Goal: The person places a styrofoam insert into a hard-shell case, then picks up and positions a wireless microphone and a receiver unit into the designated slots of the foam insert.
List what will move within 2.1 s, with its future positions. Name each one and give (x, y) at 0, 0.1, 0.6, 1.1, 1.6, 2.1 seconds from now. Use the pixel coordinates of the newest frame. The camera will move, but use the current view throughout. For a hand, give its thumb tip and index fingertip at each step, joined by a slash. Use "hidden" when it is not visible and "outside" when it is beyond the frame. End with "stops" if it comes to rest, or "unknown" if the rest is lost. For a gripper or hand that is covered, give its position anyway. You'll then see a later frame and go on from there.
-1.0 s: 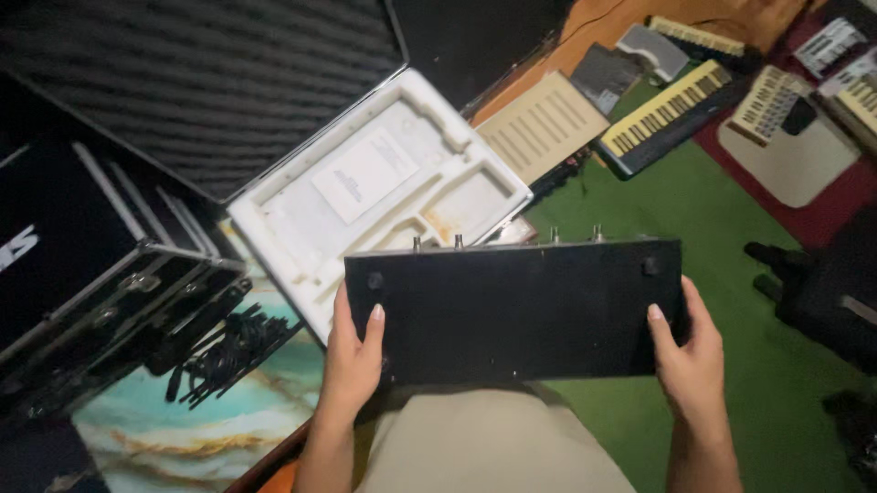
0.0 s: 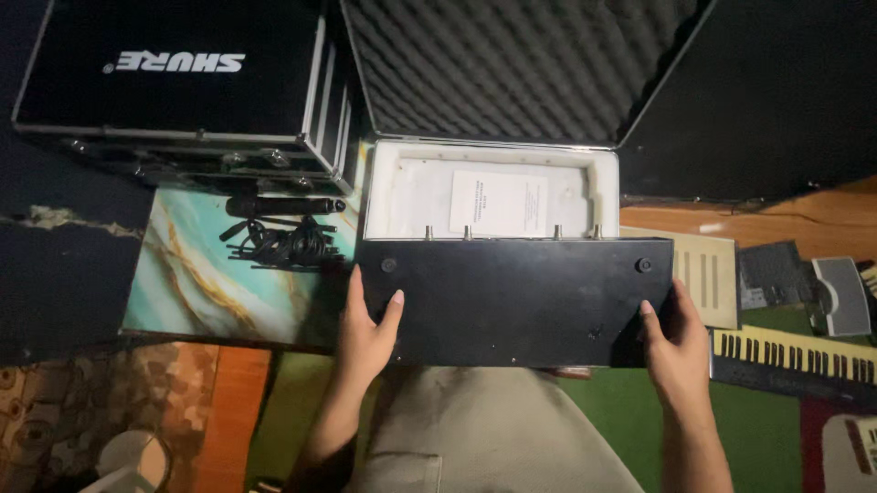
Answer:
black wireless receiver unit: (515, 303) (519, 300) (511, 234) (519, 179) stops
left hand: (400, 294)/(357, 265) (403, 293)/(361, 265) (409, 221)/(380, 199) (396, 138)/(413, 147) (404, 146)/(410, 176) (430, 168)/(424, 166)
right hand: (644, 305)/(671, 276) (645, 300)/(669, 271) (621, 236)/(634, 217) (610, 171)/(622, 167) (605, 180)/(619, 184) (600, 179)/(614, 182)

